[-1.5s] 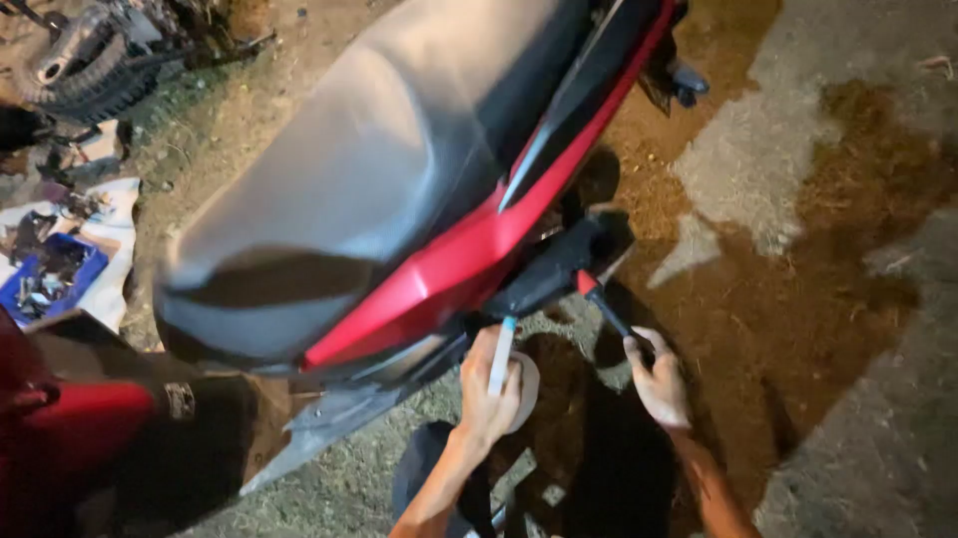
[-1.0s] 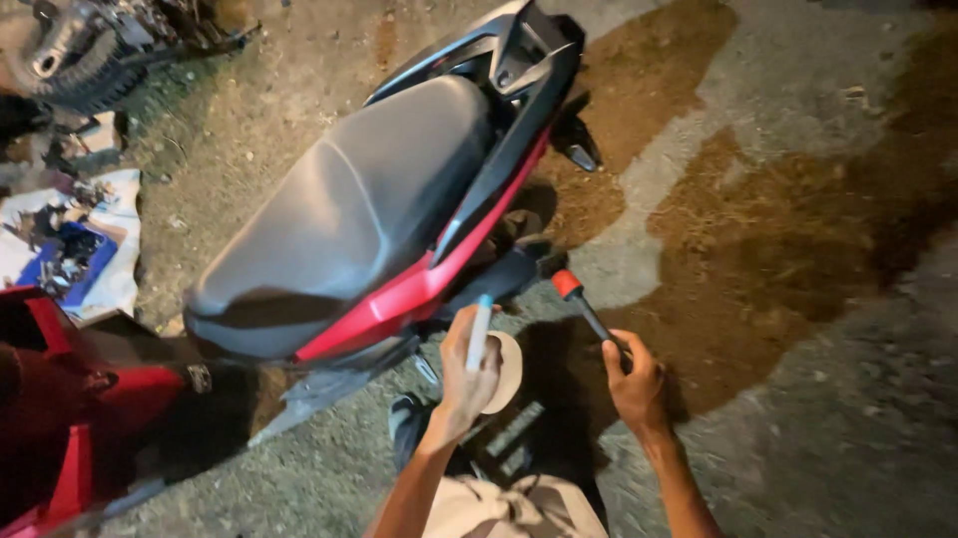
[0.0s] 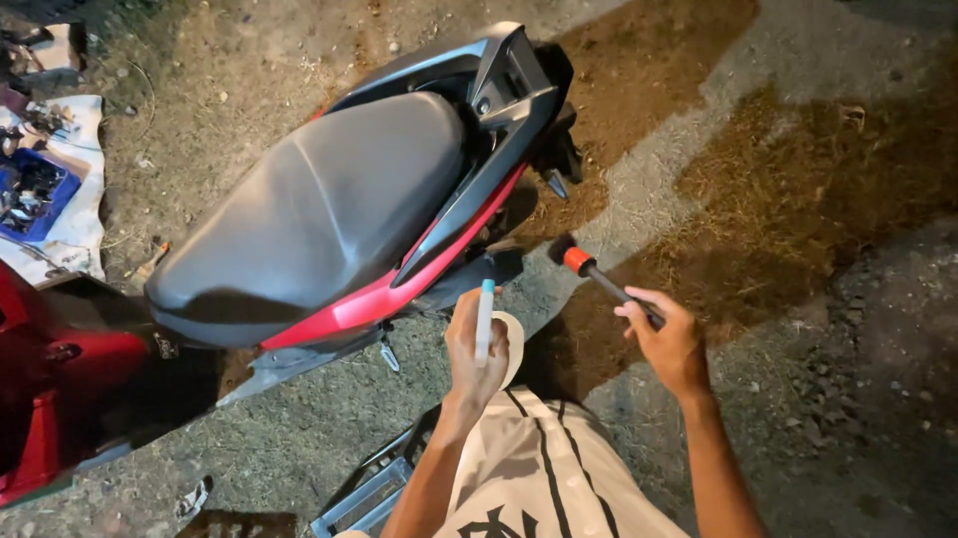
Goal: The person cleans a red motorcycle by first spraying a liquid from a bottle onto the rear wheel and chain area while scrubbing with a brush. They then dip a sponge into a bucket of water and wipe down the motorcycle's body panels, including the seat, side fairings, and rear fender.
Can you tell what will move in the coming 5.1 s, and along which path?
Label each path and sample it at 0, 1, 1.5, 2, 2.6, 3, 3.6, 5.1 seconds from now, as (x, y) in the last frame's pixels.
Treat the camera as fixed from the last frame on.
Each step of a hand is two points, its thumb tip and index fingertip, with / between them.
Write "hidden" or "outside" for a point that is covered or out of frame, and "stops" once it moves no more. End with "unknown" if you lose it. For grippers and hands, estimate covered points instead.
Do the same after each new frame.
white spray bottle with blue nozzle: (498, 339) (695, 26) outside outside outside outside outside (408, 96)
black detailing brush with red collar: (605, 281) outside outside outside outside outside outside (386, 150)
left hand: (488, 324)/(496, 294) (675, 14)/outside outside outside outside outside outside (412, 117)/(413, 122)
right hand: (629, 307)/(629, 290) outside outside outside outside outside outside (380, 130)/(385, 142)

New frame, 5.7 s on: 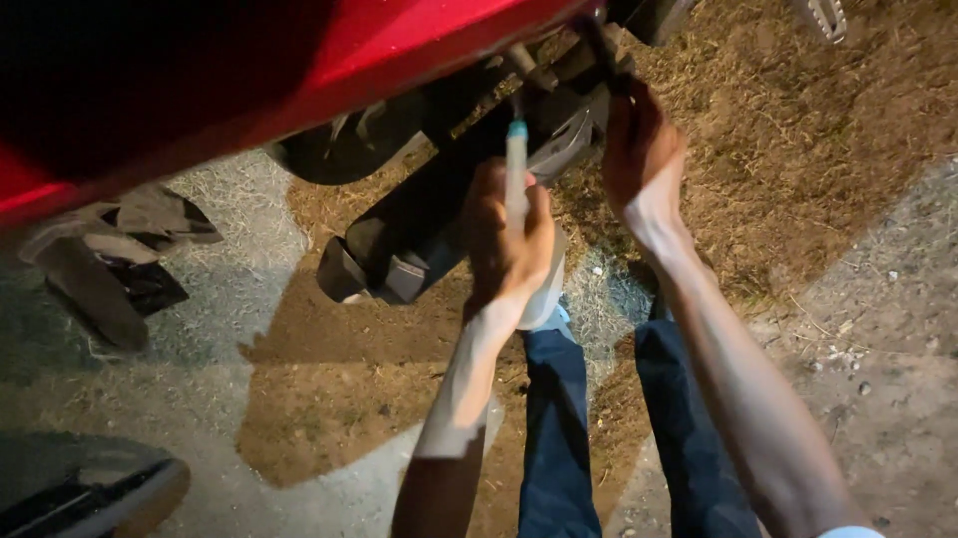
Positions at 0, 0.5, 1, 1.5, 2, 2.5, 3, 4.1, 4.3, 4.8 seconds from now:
white spray bottle with blue nozzle: (534, 254) (490, 282) (499, 265) (517, 263) (475, 266) (446, 274) (424, 268) (405, 290) (415, 298) (464, 262)
black detailing brush with red collar: (605, 54) (522, 101) (554, 102) (607, 57) (557, 70) (508, 83) (541, 48) (497, 78) (489, 83) (548, 89)
left hand: (537, 186)/(532, 185) (473, 250)/(471, 226) (487, 225)/(475, 204) (507, 225)/(495, 196) (462, 225)/(441, 198) (437, 231)/(415, 202) (418, 219)/(396, 185) (387, 204)/(388, 177) (402, 222)/(399, 181) (480, 171)/(485, 154)
right hand: (619, 97)/(613, 64) (546, 133)/(545, 85) (568, 137)/(578, 97) (606, 80)/(590, 46) (507, 130)/(496, 99) (491, 119)/(480, 79) (545, 107)/(524, 59) (475, 70)/(454, 61) (484, 115)/(489, 64) (554, 141)/(561, 109)

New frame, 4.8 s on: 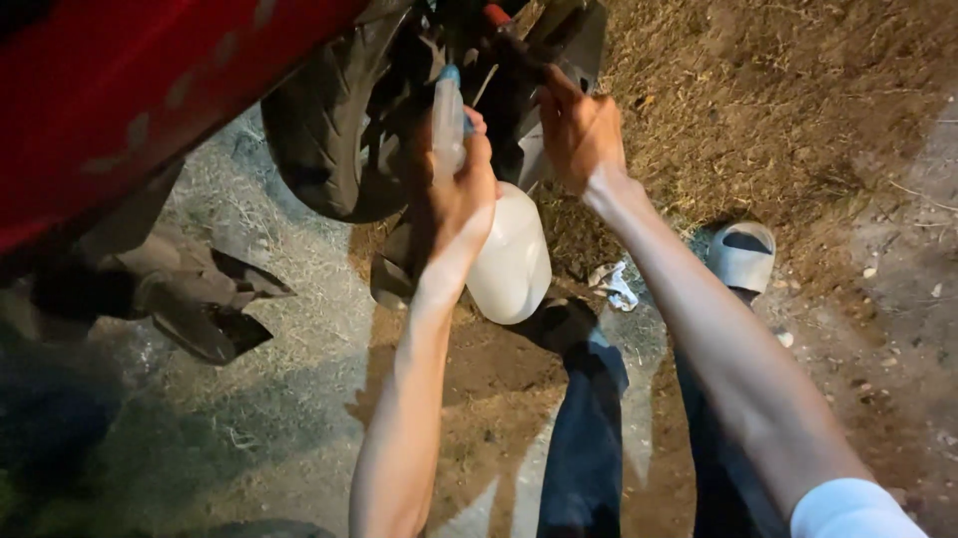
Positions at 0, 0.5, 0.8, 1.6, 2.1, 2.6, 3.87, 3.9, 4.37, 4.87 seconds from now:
white spray bottle with blue nozzle: (494, 224) (486, 226) (475, 238) (493, 236) (499, 235) (486, 245) (458, 251) (457, 246) (467, 251) (460, 253)
black detailing brush with red collar: (524, 49) (536, 22) (530, 22) (530, 30) (529, 34) hidden (555, 23) (560, 12) (447, 42) hidden
left hand: (478, 132)/(480, 118) (459, 123)/(464, 125) (445, 140)/(461, 159) (472, 167)/(472, 151) (482, 162)/(481, 144) (470, 185)/(471, 167) (429, 184)/(430, 165) (429, 183)/(429, 165) (440, 189)/(444, 170) (423, 193)/(430, 176)
right hand: (547, 93)/(544, 63) (570, 56)/(552, 41) (554, 49)/(546, 25) (538, 19)/(537, 31) (553, 69)/(543, 50) (582, 38)/(579, 46) (570, 30)/(559, 28) (572, 37)/(563, 33) (481, 64)/(471, 44) (466, 72)/(451, 57)

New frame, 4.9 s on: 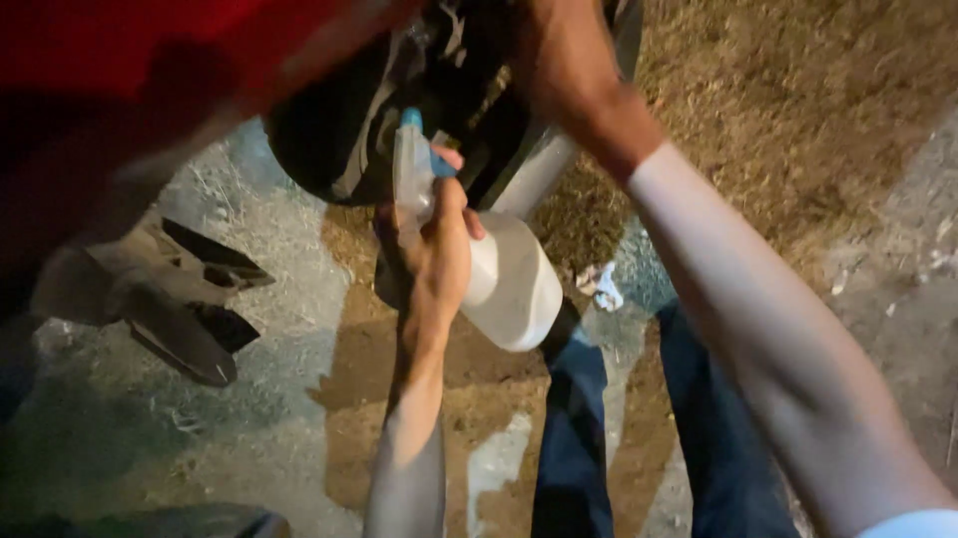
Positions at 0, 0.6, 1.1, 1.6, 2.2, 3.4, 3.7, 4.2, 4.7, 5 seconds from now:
white spray bottle with blue nozzle: (485, 254) (496, 260) (527, 249) (552, 246) (548, 255) (523, 251) (530, 253) (522, 255) (523, 263) (523, 268)
black detailing brush with red collar: hidden hidden (620, 14) (653, 25) outside (574, 20) outside outside (549, 14) (559, 19)
left hand: (448, 183)/(456, 164) (472, 193)/(471, 166) (512, 169)/(509, 150) (545, 153)/(533, 151) (541, 178)/(531, 163) (506, 189)/(506, 169) (511, 193)/(514, 175) (500, 197)/(504, 183) (510, 202)/(509, 185) (515, 202)/(506, 176)
right hand: (509, 44)/(493, 24) (650, 21)/(629, 18) (648, 34)/(627, 35) (700, 64)/(668, 32) (626, 44)/(609, 51) (592, 67)/(582, 41) outside (614, 21)/outside (599, 60)/(590, 63) (615, 70)/(599, 50)

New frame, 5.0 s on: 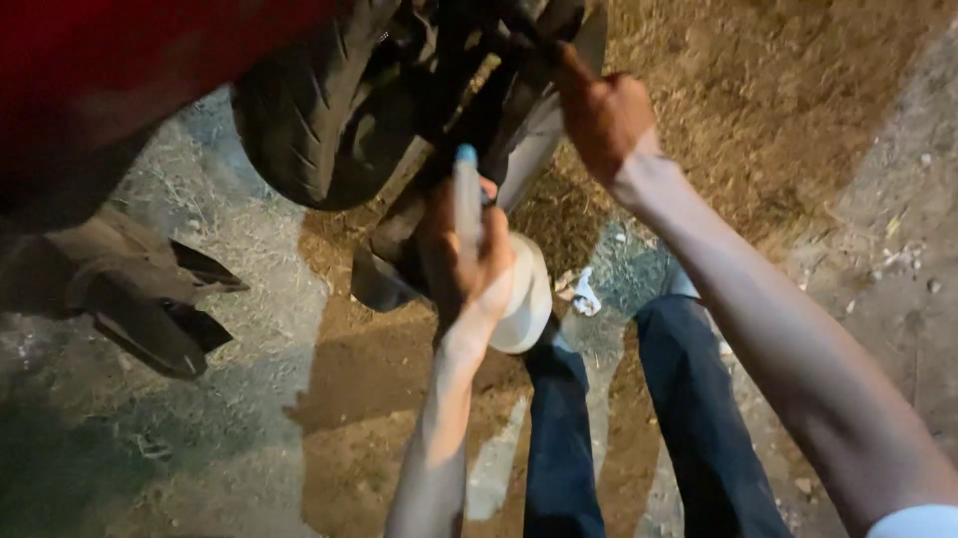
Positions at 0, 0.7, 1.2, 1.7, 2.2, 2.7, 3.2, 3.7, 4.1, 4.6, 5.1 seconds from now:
white spray bottle with blue nozzle: (503, 269) (542, 253) (561, 220) (570, 227) (568, 214) (564, 236) (561, 230) (545, 242) (551, 240) (555, 249) (524, 246)
black detailing brush with red collar: (533, 33) (621, 34) (700, 36) (694, 28) (688, 22) hidden hidden hidden (654, 28) hidden hidden
left hand: (493, 205)/(484, 180) (559, 193)/(543, 155) (587, 128)/(580, 71) (591, 118)/(579, 61) (591, 115)/(577, 95) (587, 142)/(571, 123) (570, 150)/(552, 128) (560, 152)/(543, 127) (558, 155)/(543, 131) (560, 176)/(544, 137) (517, 179)/(503, 155)
right hand: (587, 82)/(571, 63) (713, 22)/outside (728, 57)/(714, 39) (737, 8)/(727, 20) (705, 27)/(693, 21) (648, 41)/(624, 20) (648, 36)/(632, 27) (717, 21)/(705, 37) (681, 53)/(663, 34) (703, 18)/outside (581, 44)/(566, 30)

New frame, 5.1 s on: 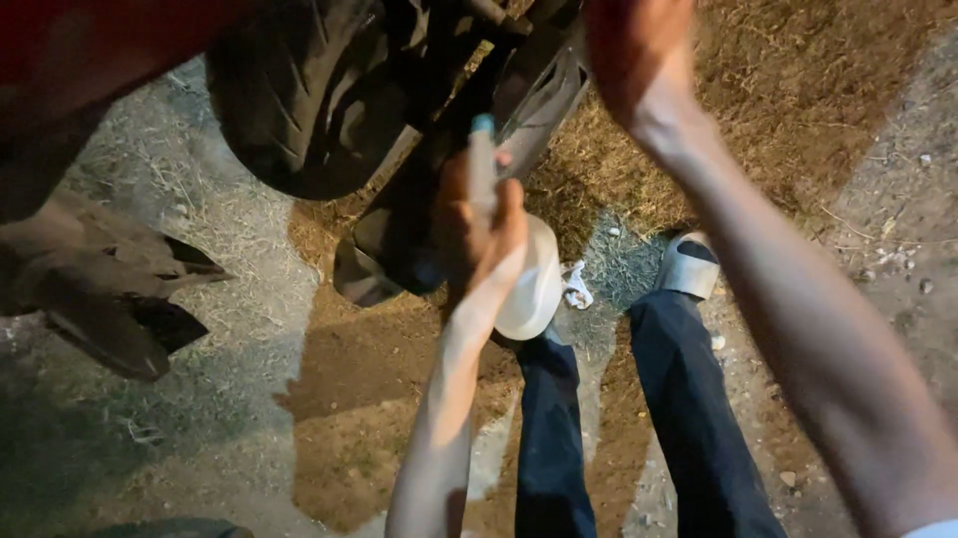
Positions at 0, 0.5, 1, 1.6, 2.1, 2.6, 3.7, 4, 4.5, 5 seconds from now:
white spray bottle with blue nozzle: (516, 254) (418, 273) (411, 320) (433, 314) (488, 279) (489, 271) (498, 247) (478, 256) (484, 292) outside
black detailing brush with red collar: hidden hidden (498, 36) (478, 9) (511, 23) outside hidden hidden (626, 23) (827, 222)
left hand: (511, 183)/(497, 156) (375, 210)/(371, 179) (382, 260)/(379, 237) (410, 242)/(400, 208) (469, 171)/(456, 157) (476, 181)/(467, 166) (482, 182)/(473, 155) (454, 189)/(452, 163) (459, 218)/(463, 185) outside
right hand: (583, 40)/(567, 25) (468, 60)/(454, 62) (543, 74)/(531, 35) (519, 28)/outside (564, 72)/(556, 69) (559, 21)/outside (504, 4)/outside (517, 11)/outside (658, 74)/(636, 33) (877, 335)/(828, 328)

